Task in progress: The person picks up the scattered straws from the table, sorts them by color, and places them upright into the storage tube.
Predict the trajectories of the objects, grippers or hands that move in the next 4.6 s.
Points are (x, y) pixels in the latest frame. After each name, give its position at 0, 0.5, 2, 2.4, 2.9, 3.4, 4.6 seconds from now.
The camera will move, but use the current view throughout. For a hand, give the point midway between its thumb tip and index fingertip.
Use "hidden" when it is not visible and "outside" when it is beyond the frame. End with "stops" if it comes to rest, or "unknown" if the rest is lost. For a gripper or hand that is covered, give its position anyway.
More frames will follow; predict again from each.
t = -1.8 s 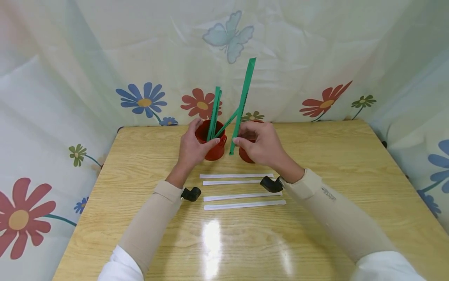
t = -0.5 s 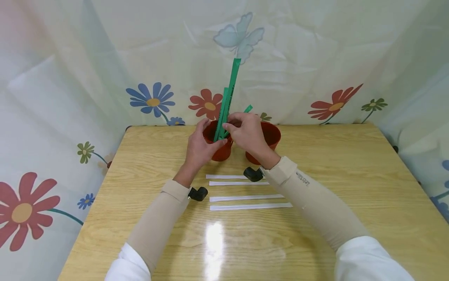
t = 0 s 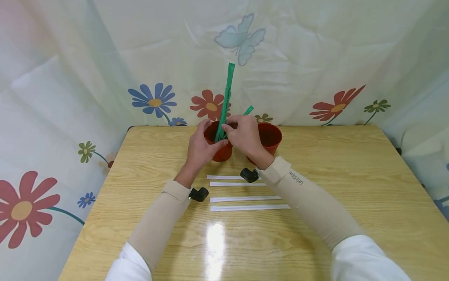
green wrapped straw: (226, 105) (231, 114) (228, 117) stops
white wrapped straw: (251, 208) (251, 208) (253, 208) (255, 210) (270, 208) (271, 170) (288, 96)
left hand: (228, 129) (228, 130) (272, 135) stops
right hand: (232, 124) (232, 130) (278, 206) (281, 211) (302, 207) (298, 182) (290, 123)

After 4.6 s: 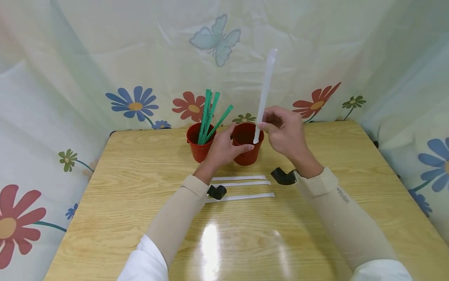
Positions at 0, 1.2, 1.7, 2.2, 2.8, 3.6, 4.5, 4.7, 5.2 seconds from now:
white wrapped straw: (265, 95) (244, 118) (234, 122) stops
white wrapped straw: (239, 197) (239, 197) (239, 197) (239, 197) (236, 203) (245, 187) (264, 110) (260, 101) (252, 107)
right hand: (268, 122) (256, 133) (260, 141) (254, 191) (259, 202) (271, 192) (269, 135) (264, 124) (258, 125)

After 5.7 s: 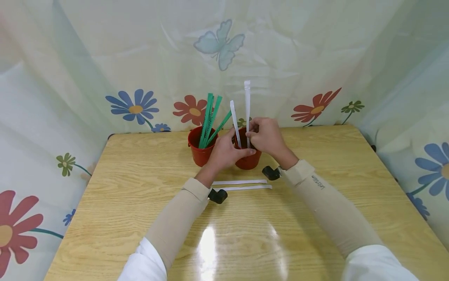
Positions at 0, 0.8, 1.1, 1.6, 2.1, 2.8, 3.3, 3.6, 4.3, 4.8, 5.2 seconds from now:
white wrapped straw: (248, 115) (241, 126) stops
white wrapped straw: (238, 188) (238, 188) (238, 188) (238, 188) (239, 196) (252, 197) (259, 159) (272, 121) (266, 101) (257, 114) (257, 114)
right hand: (258, 132) (260, 137) (265, 160) (261, 192) (266, 198) (286, 194) (279, 177) (270, 145) (268, 126) (264, 132) (263, 134)

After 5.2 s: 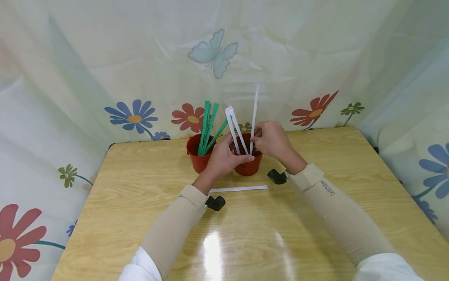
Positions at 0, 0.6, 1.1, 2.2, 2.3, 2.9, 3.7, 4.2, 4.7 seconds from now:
white wrapped straw: (254, 119) (248, 130) stops
white wrapped straw: (234, 189) (234, 189) (234, 189) (239, 200) (241, 202) (257, 198) (278, 120) (267, 111) (267, 114)
right hand: (261, 139) (262, 141) (257, 171) (266, 200) (270, 201) (295, 193) (274, 151) (269, 138) (267, 139)

